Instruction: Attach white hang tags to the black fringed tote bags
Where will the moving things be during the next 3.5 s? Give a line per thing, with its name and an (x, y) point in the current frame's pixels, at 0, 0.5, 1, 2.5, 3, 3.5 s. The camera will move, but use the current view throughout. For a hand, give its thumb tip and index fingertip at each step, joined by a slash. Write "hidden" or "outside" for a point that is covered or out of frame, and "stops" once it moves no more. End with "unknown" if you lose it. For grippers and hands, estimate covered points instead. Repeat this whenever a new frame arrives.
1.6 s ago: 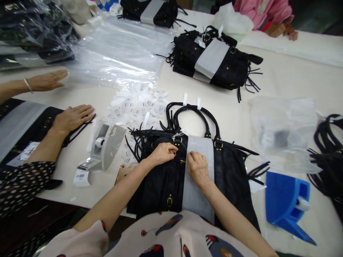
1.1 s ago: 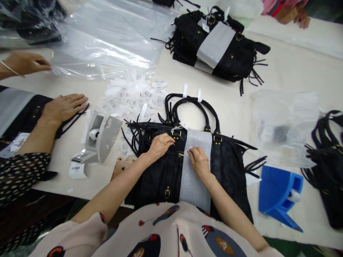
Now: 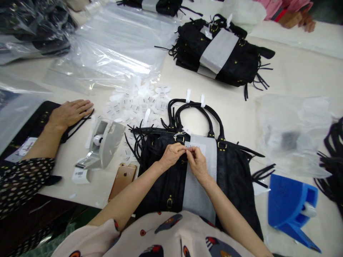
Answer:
white barcode hang tag: (199, 148) (196, 145) (188, 143) hidden (194, 147) (194, 147)

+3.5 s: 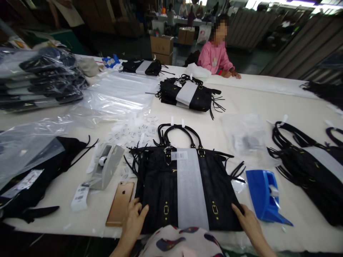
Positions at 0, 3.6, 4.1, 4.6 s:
black fringed tote bag with paper band: (188, 187) (193, 193) (199, 157) (190, 88)
white barcode hang tag: (180, 156) (179, 153) (185, 109) hidden
left hand: (145, 206)/(143, 213) (137, 210)/(144, 192) (130, 167)/(138, 149) (153, 100)/(151, 99)
right hand: (233, 205)/(236, 207) (252, 198)/(240, 185) unknown

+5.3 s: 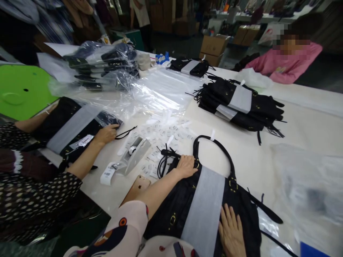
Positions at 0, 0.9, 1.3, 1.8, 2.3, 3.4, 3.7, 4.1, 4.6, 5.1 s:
white barcode hang tag: hidden hidden hidden hidden hidden (182, 185) (180, 179) (178, 179) (173, 178) (180, 175)
left hand: (197, 168)/(192, 157) (162, 132)/(164, 133) (164, 127)/(163, 129) (160, 124)/(164, 123) (205, 188)/(199, 194) (187, 159)/(187, 160) (185, 164)/(186, 166) (183, 162)/(186, 161) (188, 163)/(193, 163) (190, 165)/(193, 165)
right hand: (219, 223)/(216, 209) (211, 208)/(215, 196) (211, 208)/(215, 196) (214, 208)/(217, 195) (201, 187)/(197, 183) (197, 167)/(196, 165) (197, 160)/(198, 156) (198, 160)/(199, 159) (199, 159)/(200, 158) (198, 164)/(197, 164)

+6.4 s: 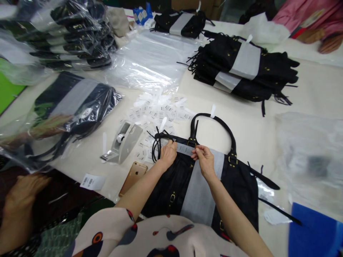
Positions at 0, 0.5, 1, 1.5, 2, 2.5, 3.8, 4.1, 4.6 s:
left hand: (175, 147)/(176, 147) (182, 150)/(182, 149) (180, 142)/(182, 140) (180, 139)/(182, 139) (185, 142)/(183, 140) (186, 144)/(185, 142) (185, 148)/(187, 146) stops
right hand: (196, 148)/(197, 148) (191, 150)/(190, 148) (191, 150)/(190, 150) (187, 147)/(186, 148) (188, 144)/(187, 144) (189, 145)/(186, 145) (188, 148)/(186, 148) (188, 147)/(187, 148) (189, 146)/(191, 145)

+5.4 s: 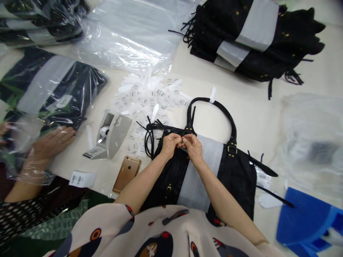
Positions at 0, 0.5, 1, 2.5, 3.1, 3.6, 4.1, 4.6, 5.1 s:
white barcode hang tag: (183, 146) (183, 146) hidden (185, 145) (185, 145) (183, 150) (181, 155) stops
glossy white hang tag: (264, 178) (264, 178) (264, 178) (264, 178) (267, 180) (266, 184) (300, 203) (239, 201) (211, 174)
left hand: (181, 139)/(181, 139) (182, 139)/(181, 140) (183, 140)/(181, 140) (184, 142)/(182, 140) (189, 140)/(178, 141) unknown
right hand: (185, 139)/(185, 138) (186, 140)/(183, 141) (186, 140)/(184, 142) (190, 147)/(187, 140) (272, 187)/(278, 184) (270, 188)/(273, 191) (310, 209)/(303, 202) (245, 205)/(239, 196) (211, 182)/(211, 171)

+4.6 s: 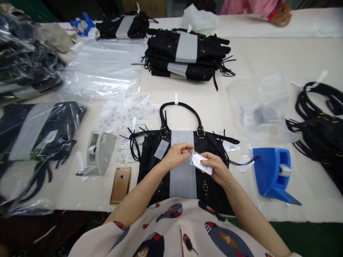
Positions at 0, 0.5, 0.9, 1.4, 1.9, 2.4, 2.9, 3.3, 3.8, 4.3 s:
white barcode hang tag: (161, 149) (161, 149) (161, 149) (160, 153) (158, 156) (162, 151) (162, 147) (160, 149) (159, 152) (159, 149)
glossy white hang tag: (202, 163) (184, 154) (175, 152) (188, 160) (179, 153) (174, 155) (172, 156) (162, 155) (161, 155) (164, 153)
left hand: (189, 155)/(194, 149) (173, 153)/(175, 155) (165, 139)/(164, 136) (158, 148)/(156, 138) (157, 144)/(157, 142) (168, 129)/(162, 127) (162, 131)/(161, 129) (161, 133)/(165, 132) (159, 133)/(162, 133) (151, 134)/(152, 134)
right hand: (202, 162)/(200, 159) (183, 159)/(183, 152) (171, 147)/(171, 151) (174, 147)/(174, 151) (160, 143)/(158, 143) (167, 136)/(165, 140) (165, 133)/(165, 138) (164, 135)/(165, 137) (165, 136)/(164, 136) (164, 137)/(162, 134)

